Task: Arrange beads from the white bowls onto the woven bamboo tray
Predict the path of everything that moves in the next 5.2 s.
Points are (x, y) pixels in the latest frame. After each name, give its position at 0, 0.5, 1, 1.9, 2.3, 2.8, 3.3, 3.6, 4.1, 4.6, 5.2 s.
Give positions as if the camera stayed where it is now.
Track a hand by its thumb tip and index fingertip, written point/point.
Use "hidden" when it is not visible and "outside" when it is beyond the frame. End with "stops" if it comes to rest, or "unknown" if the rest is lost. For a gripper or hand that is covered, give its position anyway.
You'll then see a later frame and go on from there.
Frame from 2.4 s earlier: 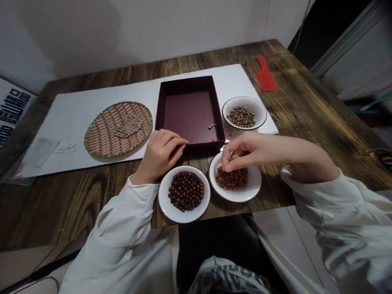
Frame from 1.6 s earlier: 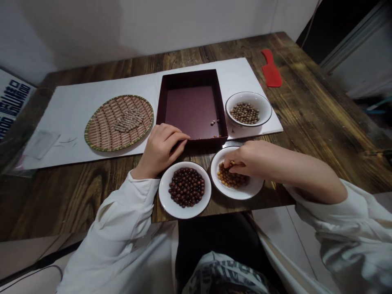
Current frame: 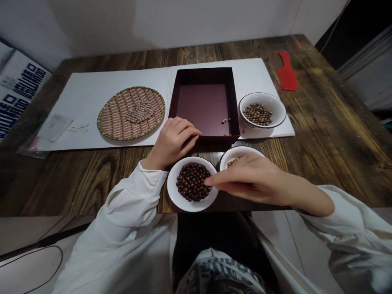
small handful of mixed beads: hidden hidden hidden hidden hidden (232, 158) (231, 161) hidden hidden hidden (224, 169)
right hand: (221, 185)/(204, 181) (228, 159)/(212, 145) (218, 184)/(204, 180) (220, 178)/(203, 175) (229, 150)/(221, 147) (230, 150)/(214, 144) (221, 147)/(218, 156) (216, 155)/(230, 167) (212, 177)/(198, 174) (215, 158)/(199, 155) (222, 157)/(201, 157)

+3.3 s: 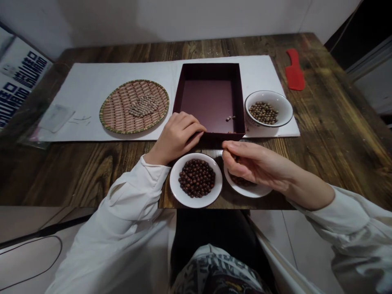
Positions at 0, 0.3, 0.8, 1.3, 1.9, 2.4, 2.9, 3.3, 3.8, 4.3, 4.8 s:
small handful of mixed beads: (236, 158) hidden hidden hidden (228, 167) (228, 164) (249, 134) hidden hidden hidden hidden
right hand: (225, 144)/(222, 153) (221, 152)/(235, 164) (216, 173)/(201, 170) (219, 155)/(203, 151) (226, 154)/(205, 154) (231, 165)/(206, 154) (245, 128)/(232, 114) (261, 106)/(257, 97) (273, 93)/(264, 96) (275, 96)/(280, 94) (267, 112)/(274, 97)

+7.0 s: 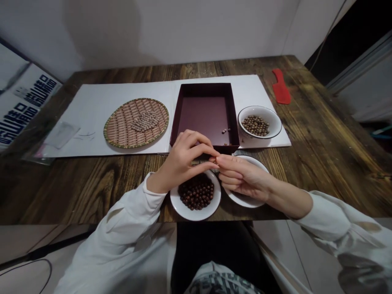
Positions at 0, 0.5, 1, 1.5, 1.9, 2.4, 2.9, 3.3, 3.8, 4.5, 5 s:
small handful of mixed beads: hidden hidden hidden hidden hidden hidden (237, 171) (232, 166) (230, 165) (229, 167) (233, 164)
pale wooden bead: (217, 160) (207, 148) (130, 112) (129, 118) (130, 121) hidden hidden hidden hidden hidden hidden
left hand: (217, 165)/(216, 156) (204, 148)/(208, 144) (129, 115)/(130, 107) (126, 120)/(130, 120) (127, 121)/(133, 121) (125, 121)/(133, 119) (134, 119)/(139, 115) (151, 118)/(154, 113) (167, 125)/(172, 119) (170, 127)/(176, 122) (170, 127)/(176, 123)
right hand: (215, 159)/(219, 168) (219, 158)/(216, 162) (220, 155)/(216, 156) (220, 156)/(216, 158) (220, 157)/(217, 159) (220, 157)/(217, 159) (228, 156)/(227, 155) (237, 166)/(219, 150) (241, 177)/(224, 151) (235, 172)/(222, 151) (238, 173)/(227, 150)

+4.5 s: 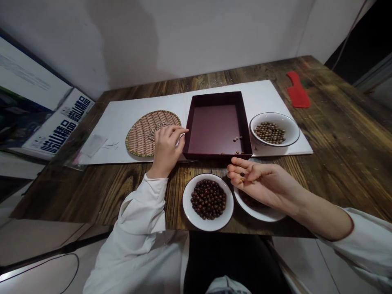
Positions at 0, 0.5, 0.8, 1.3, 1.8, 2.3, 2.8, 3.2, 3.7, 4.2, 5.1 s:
small handful of mixed beads: (243, 176) (246, 173) (253, 171) (257, 171) (256, 169) (254, 170) (254, 167) (259, 165) (259, 163) (256, 166) (250, 172)
pale wooden bead: hidden hidden hidden (268, 177) (269, 174) (260, 192) hidden hidden hidden hidden hidden
right hand: (249, 182)/(234, 160) (252, 184)/(239, 159) (242, 172)/(240, 153) (251, 176)/(234, 149) (253, 173)/(235, 150) (254, 177)/(237, 162) (254, 176)/(238, 158) (257, 172)/(243, 157) (256, 170)/(242, 155) (256, 168)/(245, 152) (249, 170)/(231, 163)

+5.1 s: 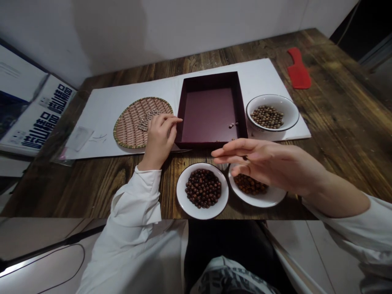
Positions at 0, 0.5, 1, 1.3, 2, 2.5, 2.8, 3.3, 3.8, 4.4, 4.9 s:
small handful of mixed beads: (245, 158) (238, 173) hidden hidden hidden hidden hidden hidden hidden hidden hidden
pale wooden bead: hidden hidden hidden hidden hidden (234, 157) (225, 155) (216, 159) (156, 117) (142, 122) (143, 121)
left hand: (176, 125)/(183, 122) (176, 124)/(182, 122) (176, 124)/(182, 122) (176, 125)/(182, 122) (176, 125)/(182, 122) (184, 127)/(186, 121) (211, 160)/(212, 144) (218, 161)/(216, 156) (159, 119)/(156, 118) (140, 122)/(142, 124) (142, 122)/(142, 123)
right hand: (244, 157)/(225, 150) (248, 176)/(215, 166) (252, 178)/(217, 162) (235, 165)/(237, 167) (236, 170)/(240, 172) (237, 154)/(237, 157) (227, 154)/(226, 156) (214, 160)/(212, 159) (207, 171)/(204, 167) (201, 181)/(200, 178) (203, 178)/(204, 178)

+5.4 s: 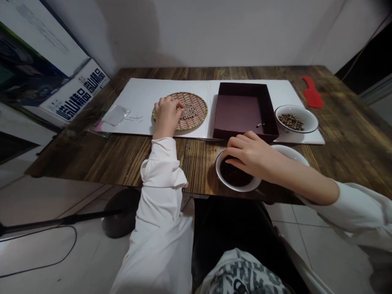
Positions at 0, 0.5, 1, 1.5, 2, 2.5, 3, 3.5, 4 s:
pale wooden bead: (183, 109) (178, 108) (174, 108) hidden hidden hidden hidden hidden hidden
left hand: (182, 108)/(182, 110) (176, 108)/(178, 109) (170, 109)/(173, 107) (172, 110)/(177, 108) (174, 110)/(178, 109) (175, 110)/(178, 108) (175, 109)/(178, 106) (183, 106)/(187, 103) (193, 106)/(198, 104)
right hand: (227, 158)/(226, 157) (238, 158)/(236, 158) (240, 159)/(235, 162) (240, 158)/(235, 161) (239, 156)/(234, 158) (238, 165)/(224, 164) (239, 166)/(225, 164) (249, 157)/(239, 160) (246, 157)/(240, 157)

